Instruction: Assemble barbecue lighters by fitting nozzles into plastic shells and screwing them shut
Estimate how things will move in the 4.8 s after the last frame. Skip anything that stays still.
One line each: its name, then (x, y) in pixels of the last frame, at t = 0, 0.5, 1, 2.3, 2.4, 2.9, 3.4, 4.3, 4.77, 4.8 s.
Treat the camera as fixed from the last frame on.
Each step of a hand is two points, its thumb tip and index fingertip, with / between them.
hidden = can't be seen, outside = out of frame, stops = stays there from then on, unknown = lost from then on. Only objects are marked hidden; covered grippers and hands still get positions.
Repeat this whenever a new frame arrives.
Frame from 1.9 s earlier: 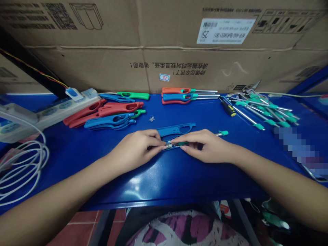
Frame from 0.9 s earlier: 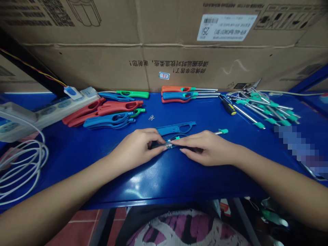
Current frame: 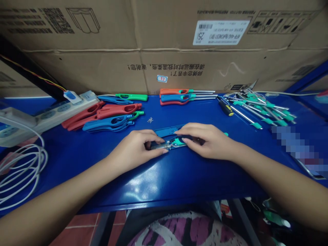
blue lighter body with metal nozzle: (172, 144) (171, 144) (172, 144) (172, 144) (172, 144) (170, 146) (171, 145) (172, 143) (173, 138) (174, 137)
blue plastic shell half: (168, 131) (168, 131) (168, 131) (175, 127) (174, 127) (170, 142) (170, 143) (172, 141) (173, 137) (174, 136)
left hand: (167, 150)/(167, 144) (162, 148)/(164, 147) (165, 150)/(167, 142) (164, 144)/(170, 133) (162, 140)/(169, 127) (162, 151)/(165, 142) (161, 153)/(164, 142) (166, 149)/(165, 140) (164, 142)/(164, 137) (163, 142)/(164, 137)
right hand: (186, 140)/(175, 135) (189, 146)/(188, 145) (189, 143)/(189, 146) (190, 129)/(189, 129) (189, 126)/(190, 126) (182, 146)/(177, 135) (181, 149)/(178, 139) (184, 145)/(185, 142) (185, 142)/(188, 137) (185, 141)/(188, 136)

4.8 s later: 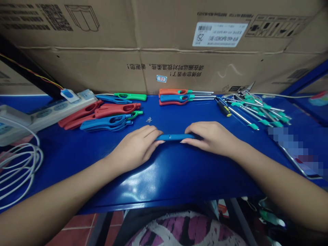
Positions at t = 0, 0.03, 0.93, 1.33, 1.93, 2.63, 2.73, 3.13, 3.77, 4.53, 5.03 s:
blue lighter body with metal nozzle: (172, 138) (172, 137) (170, 148) (170, 141) (164, 132) (162, 130) (162, 129) (168, 137) (166, 140) stops
blue plastic shell half: (172, 137) (172, 137) (170, 146) (169, 140) (164, 131) (162, 129) (162, 129) (168, 137) (166, 139) stops
left hand: (163, 142)/(163, 137) (162, 142)/(163, 137) (169, 154)/(167, 144) (165, 148)/(167, 140) (160, 138)/(160, 133) (158, 136)/(159, 130) (158, 136)/(159, 131) (162, 145)/(165, 137) (165, 144)/(162, 148) (164, 147)/(164, 147) (162, 147)/(169, 132)
right hand: (184, 142)/(186, 137) (184, 142)/(187, 136) (181, 149)/(174, 144) (188, 139)/(184, 137) (198, 128)/(195, 115) (209, 117)/(206, 119) (207, 118)/(204, 119) (189, 135)/(187, 135) (185, 140)/(182, 137) (184, 140)/(182, 139) (188, 140)/(190, 138)

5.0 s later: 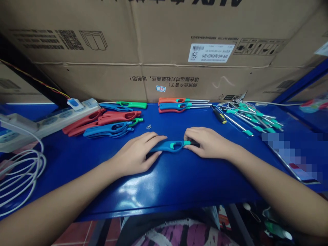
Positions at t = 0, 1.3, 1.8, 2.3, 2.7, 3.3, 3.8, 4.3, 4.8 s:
blue lighter body with metal nozzle: (167, 146) (174, 143) (174, 148) (172, 150) (176, 151) (176, 151) (177, 150) (176, 152) (168, 154)
blue plastic shell half: (167, 146) (173, 143) (174, 147) (172, 149) (176, 150) (176, 150) (177, 149) (176, 151) (168, 154)
black and yellow screwdriver: (218, 114) (220, 112) (186, 113) (170, 124) (186, 113) (188, 127) (189, 129) (187, 134) (161, 141)
small silver screw: hidden hidden hidden (147, 125) (156, 118) (162, 150) (163, 154) (165, 161) (165, 159)
left hand: (161, 152)/(167, 139) (164, 153)/(167, 140) (164, 157)/(168, 145) (165, 158)/(168, 147) (167, 161)/(173, 149) (165, 153)/(166, 152) (167, 157)/(167, 155) (169, 164)/(169, 164) (171, 168)/(170, 168)
right hand: (186, 146)/(188, 144) (219, 118)/(223, 116) (190, 110)/(187, 113) (172, 121)/(170, 123) (193, 104)/(192, 111) (191, 112)/(190, 122) (193, 114)/(191, 123) (186, 123)/(188, 130) (161, 151)/(153, 125)

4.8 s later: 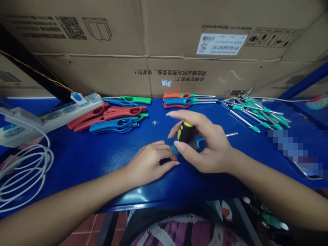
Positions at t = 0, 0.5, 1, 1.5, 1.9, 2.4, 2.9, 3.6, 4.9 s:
blue lighter body with metal nozzle: (176, 150) (181, 148) (181, 148) (180, 149) (180, 148) (180, 149) (179, 148) (181, 147) (184, 150)
blue plastic shell half: (176, 149) (181, 147) (181, 147) (180, 148) (180, 148) (180, 148) (179, 148) (181, 146) (184, 149)
black and yellow screwdriver: (184, 134) (192, 127) (197, 119) (193, 126) (192, 126) (186, 126) (186, 129) (188, 124) (187, 125)
left hand: (179, 163)/(178, 163) (180, 162)/(180, 160) (176, 159)/(179, 142) (175, 158)/(179, 144) (175, 157)/(177, 148) (175, 156)/(176, 150) (175, 156)/(175, 149) (175, 156)/(174, 149) (178, 160)/(178, 152)
right hand: (175, 146)/(168, 118) (183, 140)/(183, 103) (185, 128)/(195, 100) (182, 137)/(191, 109) (182, 137)/(188, 110) (184, 141)/(180, 108) (179, 141)/(182, 114) (187, 133)/(180, 104) (191, 125)/(177, 104)

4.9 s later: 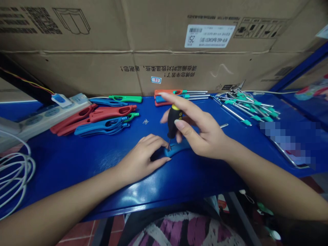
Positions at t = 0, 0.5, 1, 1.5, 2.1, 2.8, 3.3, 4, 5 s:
black and yellow screwdriver: (173, 123) (185, 129) (176, 126) (182, 130) (176, 130) (182, 137) (175, 129) (176, 128) (182, 127)
right hand: (177, 123)/(161, 102) (174, 137)/(167, 115) (185, 121)/(165, 105) (175, 135)/(165, 117) (173, 136)/(160, 118) (174, 143)/(163, 125) (186, 122)/(161, 110) (179, 129)/(162, 110) (179, 135)/(166, 116)

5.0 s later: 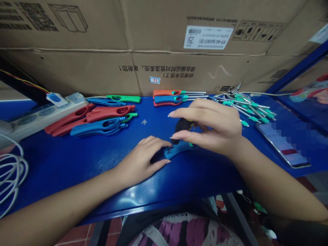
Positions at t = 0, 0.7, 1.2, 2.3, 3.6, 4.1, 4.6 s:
blue lighter body with metal nozzle: (176, 149) (176, 149) (175, 150) (173, 152) (182, 139) (176, 113) (170, 107)
blue plastic shell half: (176, 148) (176, 148) (175, 149) (173, 151) (182, 139) (176, 113) (170, 107)
black and yellow screwdriver: (181, 128) (175, 128) (179, 132) (175, 135) (243, 86) (242, 88) (246, 85)
left hand: (170, 162)/(171, 148) (170, 162)/(171, 148) (170, 161)/(171, 148) (170, 160)/(171, 149) (168, 145)/(171, 137) (167, 116)/(169, 112) (162, 111)/(162, 107)
right hand: (178, 135)/(165, 117) (183, 130)/(158, 112) (174, 139)/(161, 120) (167, 141)/(160, 129) (237, 81)/(237, 81) (237, 85)/(236, 86) (240, 84)/(239, 84)

